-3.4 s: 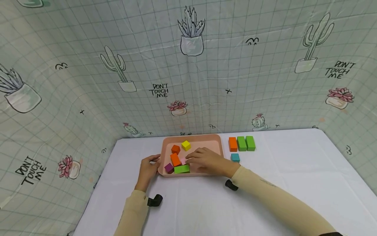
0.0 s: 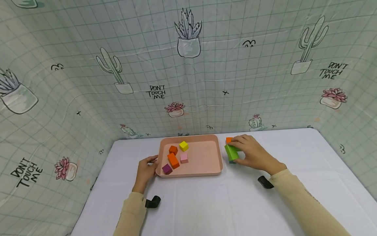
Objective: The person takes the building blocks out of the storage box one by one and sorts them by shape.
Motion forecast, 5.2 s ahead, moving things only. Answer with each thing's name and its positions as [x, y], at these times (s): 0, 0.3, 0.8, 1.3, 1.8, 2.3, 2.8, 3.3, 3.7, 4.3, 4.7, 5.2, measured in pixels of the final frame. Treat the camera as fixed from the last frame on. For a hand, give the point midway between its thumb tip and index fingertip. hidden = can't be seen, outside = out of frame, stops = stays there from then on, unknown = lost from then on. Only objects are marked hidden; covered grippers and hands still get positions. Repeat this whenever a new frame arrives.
green rectangular block: [232, 153] [245, 149] [258, 145] [259, 144] [257, 144] stops
right hand: [232, 152] [245, 149] [257, 144] [257, 143] [255, 143] [254, 141] [231, 144] [202, 154] [188, 158] stops

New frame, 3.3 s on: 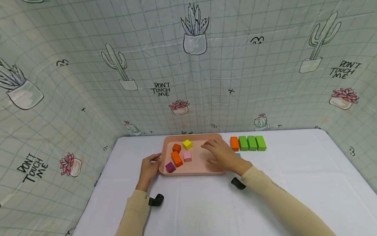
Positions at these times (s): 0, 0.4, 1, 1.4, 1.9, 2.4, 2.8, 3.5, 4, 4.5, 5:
pink cube: [187, 157] [187, 157] [186, 157] [185, 156] [188, 159] [206, 155] [232, 153] [251, 159] [247, 159] stops
right hand: [206, 153] [191, 157] [189, 158] [188, 157] [190, 157] [207, 155] [234, 153] [254, 158] [249, 157] [248, 156] [244, 154]

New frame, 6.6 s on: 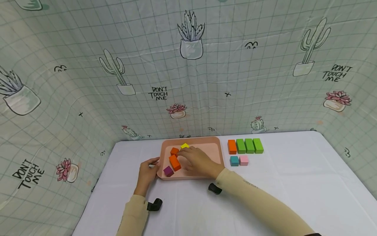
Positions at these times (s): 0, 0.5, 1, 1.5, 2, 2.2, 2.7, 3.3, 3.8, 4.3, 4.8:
orange rectangular block: [175, 163] [175, 163] [175, 163] [175, 163] [176, 165] [178, 167] [189, 164] [218, 152] [248, 150] [270, 152] [273, 149]
right hand: [182, 161] [179, 160] [178, 162] [178, 162] [177, 163] [179, 165] [189, 163] [219, 150] [248, 150] [270, 151] [273, 148]

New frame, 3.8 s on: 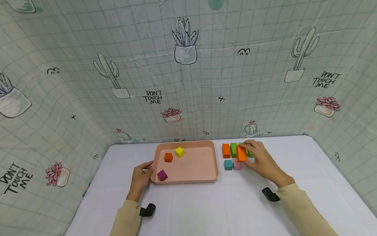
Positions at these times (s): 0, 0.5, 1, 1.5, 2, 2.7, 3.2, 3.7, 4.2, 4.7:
orange rectangular block: [242, 153] [263, 155] [266, 153] [263, 151] [262, 149] stops
right hand: [242, 153] [264, 155] [266, 152] [261, 150] [260, 149] [258, 148] [238, 151] [213, 156] [193, 162] [179, 168]

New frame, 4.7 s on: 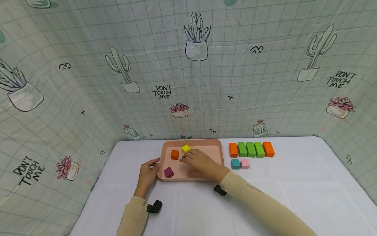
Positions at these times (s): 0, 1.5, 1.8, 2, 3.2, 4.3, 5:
purple cube: [169, 172] [169, 172] [168, 174] [169, 175] [222, 156] [253, 162] [256, 164]
right hand: [185, 166] [171, 170] [170, 172] [172, 172] [225, 156] [255, 162] [257, 163]

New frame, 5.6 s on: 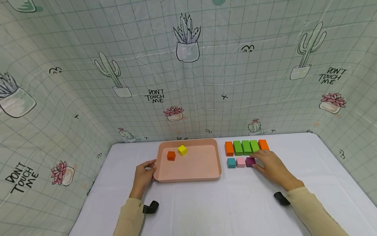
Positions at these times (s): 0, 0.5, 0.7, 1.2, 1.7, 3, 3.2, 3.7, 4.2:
right hand: [252, 160] [241, 159] [234, 159] [215, 154] [201, 149] [185, 149] [185, 150] [185, 152] [188, 153]

